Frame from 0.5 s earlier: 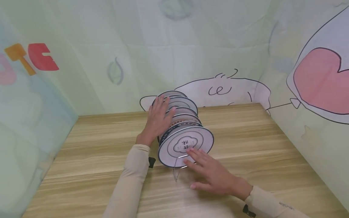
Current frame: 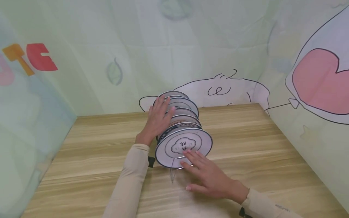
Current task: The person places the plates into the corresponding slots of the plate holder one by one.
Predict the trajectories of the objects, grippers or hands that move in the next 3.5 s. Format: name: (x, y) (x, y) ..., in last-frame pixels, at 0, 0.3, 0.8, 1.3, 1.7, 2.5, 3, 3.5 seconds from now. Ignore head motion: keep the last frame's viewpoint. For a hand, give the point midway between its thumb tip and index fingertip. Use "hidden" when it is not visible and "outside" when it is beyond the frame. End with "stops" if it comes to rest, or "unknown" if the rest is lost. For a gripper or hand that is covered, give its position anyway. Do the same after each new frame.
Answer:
wire rack filled with plates: (181, 130) (181, 130) (181, 130) (181, 131) (181, 130) (181, 126) (180, 122) (179, 120)
right hand: (176, 172) (176, 169) (184, 164) (187, 165) (187, 164) (185, 158) (184, 154) (182, 150)

